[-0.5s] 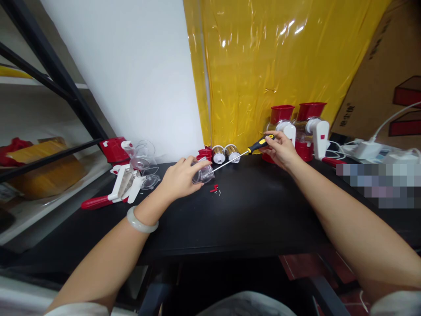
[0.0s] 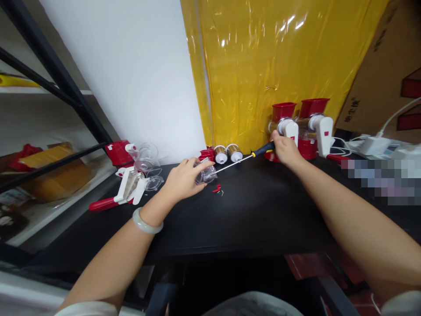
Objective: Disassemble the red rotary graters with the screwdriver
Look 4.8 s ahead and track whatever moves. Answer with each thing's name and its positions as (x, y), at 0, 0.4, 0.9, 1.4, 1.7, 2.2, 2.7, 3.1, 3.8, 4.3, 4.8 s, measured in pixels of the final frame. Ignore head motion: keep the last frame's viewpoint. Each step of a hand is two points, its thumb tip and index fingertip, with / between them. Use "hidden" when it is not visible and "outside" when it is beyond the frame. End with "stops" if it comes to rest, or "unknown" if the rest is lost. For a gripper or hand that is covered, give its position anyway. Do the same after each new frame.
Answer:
right hand: (270, 131)/(271, 146) (280, 127)/(273, 136) (276, 132)/(274, 135) (276, 131)/(275, 132) (271, 130)/(270, 144) (274, 129)/(268, 141) (275, 133)/(271, 136) (268, 139)/(270, 138) (279, 129)/(268, 144) (273, 136)/(271, 138) (267, 139)/(269, 147)

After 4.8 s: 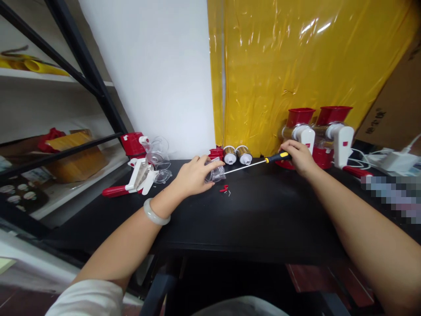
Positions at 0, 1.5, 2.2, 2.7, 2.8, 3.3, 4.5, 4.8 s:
left hand: (212, 182)/(222, 164) (209, 176)/(210, 156) (211, 177)/(211, 157) stops
right hand: (281, 143)/(281, 152) (280, 147)/(279, 155) (280, 153)/(282, 150) (281, 150)/(281, 153) (283, 154)/(283, 149) (283, 150)/(283, 152) (282, 147)/(283, 154) (287, 150)/(287, 150)

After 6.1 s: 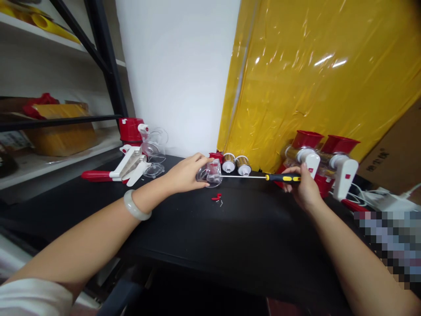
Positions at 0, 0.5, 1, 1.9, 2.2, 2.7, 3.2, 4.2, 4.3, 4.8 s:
right hand: (303, 161)/(286, 173) (291, 168)/(288, 169) (297, 167)/(291, 169) (299, 162)/(293, 171) (300, 166)/(295, 168) (296, 168)/(294, 168) (299, 166)/(294, 169) (301, 163)/(294, 170) (298, 162)/(292, 172) (301, 162)/(293, 171)

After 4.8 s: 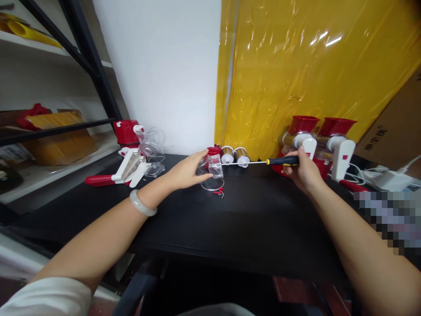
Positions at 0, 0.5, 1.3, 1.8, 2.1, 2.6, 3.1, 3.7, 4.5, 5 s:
right hand: (297, 148)/(289, 158) (298, 147)/(289, 157) (298, 148)/(288, 157) (300, 148)/(291, 155) (291, 155)/(293, 155) (288, 155)/(291, 155) (287, 154)/(290, 156) (291, 154)/(291, 154) (290, 151)/(290, 158) (292, 149)/(288, 157)

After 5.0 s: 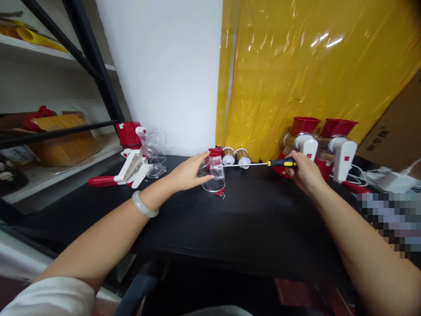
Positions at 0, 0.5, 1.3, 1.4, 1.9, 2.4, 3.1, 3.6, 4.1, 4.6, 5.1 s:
black and yellow screwdriver: (269, 163) (269, 163) (268, 162) (267, 163) (265, 164) (259, 165) stops
clear plastic grater housing: (212, 173) (213, 173) (212, 172) (213, 172) (211, 169) (208, 166) stops
left hand: (212, 178)/(212, 152) (212, 177)/(212, 152) (213, 175)/(211, 152) (212, 174)/(210, 152) (223, 177)/(211, 155) (215, 171)/(207, 154) stops
right hand: (292, 150)/(289, 159) (290, 152)/(288, 160) (288, 157)/(289, 157) (288, 157)/(288, 157) (289, 152)/(286, 160) (283, 156)/(279, 164) (278, 159)/(273, 167) (271, 173)/(272, 165) (278, 159)/(278, 159) (277, 163)/(279, 158) (277, 162)/(279, 161)

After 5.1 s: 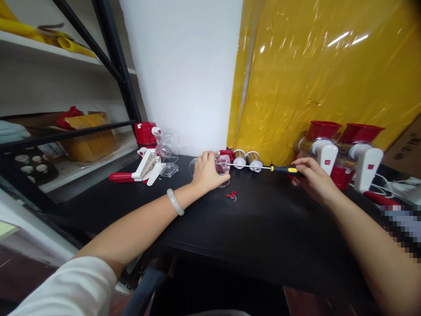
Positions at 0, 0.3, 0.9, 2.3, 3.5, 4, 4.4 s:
right hand: (294, 166)/(295, 165) (307, 155)/(291, 168) (292, 166)/(290, 167) (286, 173)/(289, 166) (294, 162)/(290, 166) (295, 167)/(299, 158) (295, 162)/(295, 163)

